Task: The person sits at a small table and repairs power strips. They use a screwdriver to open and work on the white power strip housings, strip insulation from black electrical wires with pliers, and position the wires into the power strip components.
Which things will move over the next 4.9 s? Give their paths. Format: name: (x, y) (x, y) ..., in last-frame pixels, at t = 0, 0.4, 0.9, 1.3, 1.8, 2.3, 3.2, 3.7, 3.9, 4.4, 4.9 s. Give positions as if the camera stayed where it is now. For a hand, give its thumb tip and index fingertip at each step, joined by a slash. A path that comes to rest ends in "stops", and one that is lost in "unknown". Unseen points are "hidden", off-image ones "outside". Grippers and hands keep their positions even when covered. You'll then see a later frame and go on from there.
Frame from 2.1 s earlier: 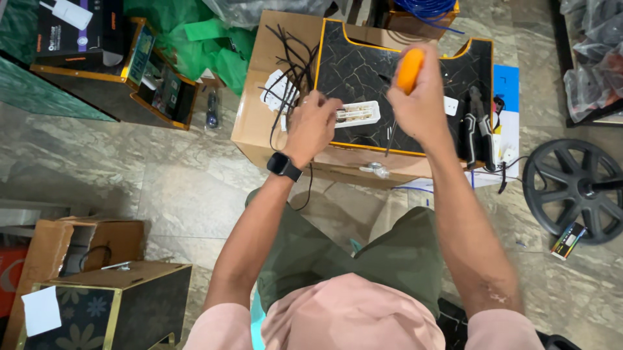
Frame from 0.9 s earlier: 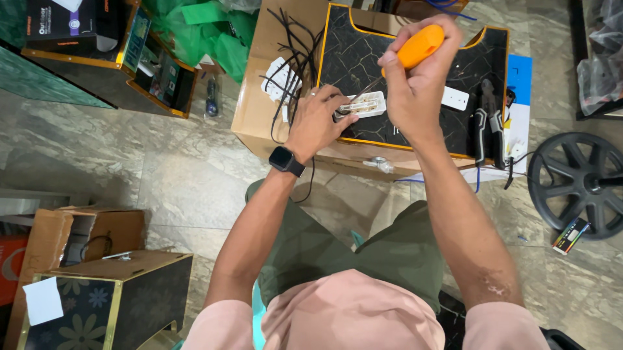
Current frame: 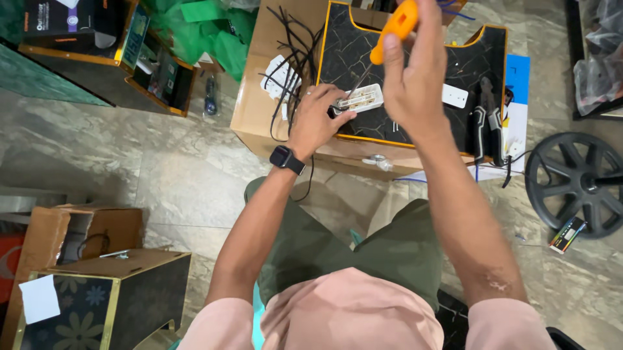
right hand: (386, 38)/(418, 2) (366, 37)/(405, 10) (382, 32)/(412, 19) (385, 26)/(403, 9) (384, 33)/(400, 12) (383, 23)/(402, 16) (390, 13)/(409, 7) (373, 16)/(398, 9) (382, 17)/(400, 0) (374, 34)/(393, 0) (391, 38)/(423, 4)

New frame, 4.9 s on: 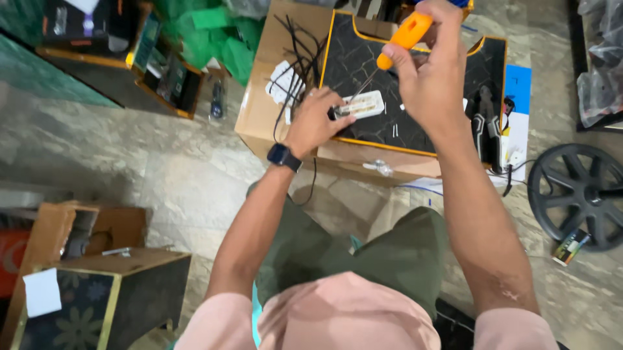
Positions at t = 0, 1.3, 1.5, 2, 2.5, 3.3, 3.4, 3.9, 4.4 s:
orange-handled screwdriver: (386, 59) (377, 66) (380, 66) (383, 64) (376, 69) (464, 58) (474, 66) (513, 88) (479, 107)
left hand: (352, 119)/(340, 107) (339, 107)/(346, 98) (337, 112)/(344, 99) (330, 117)/(330, 111) (331, 112)/(333, 104) (356, 121)/(356, 89) (360, 118)/(358, 89) (361, 118)/(361, 88) (386, 99)/(385, 81)
right hand: (389, 45)/(419, 14) (368, 59)/(393, 27) (373, 56)/(399, 24) (375, 54)/(402, 16) (369, 60)/(392, 21) (454, 68)/(469, 51) (468, 75)/(474, 67) (494, 98)/(506, 89) (444, 136)/(451, 126)

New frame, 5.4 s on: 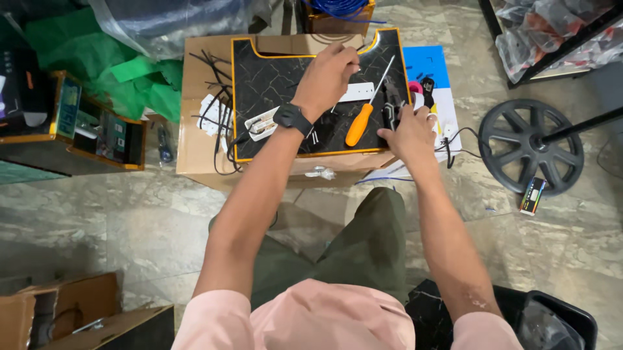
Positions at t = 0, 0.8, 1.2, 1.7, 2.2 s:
black and grey wire-stripping pliers: (393, 109) (387, 114) (375, 118) (368, 113) (365, 111)
left hand: (355, 66)/(354, 62) (356, 93)/(356, 88) (354, 100)/(355, 93) stops
right hand: (383, 135)/(403, 117) (385, 134)/(383, 100) (376, 135)/(371, 110) (380, 141)/(369, 117) (376, 139)/(371, 121)

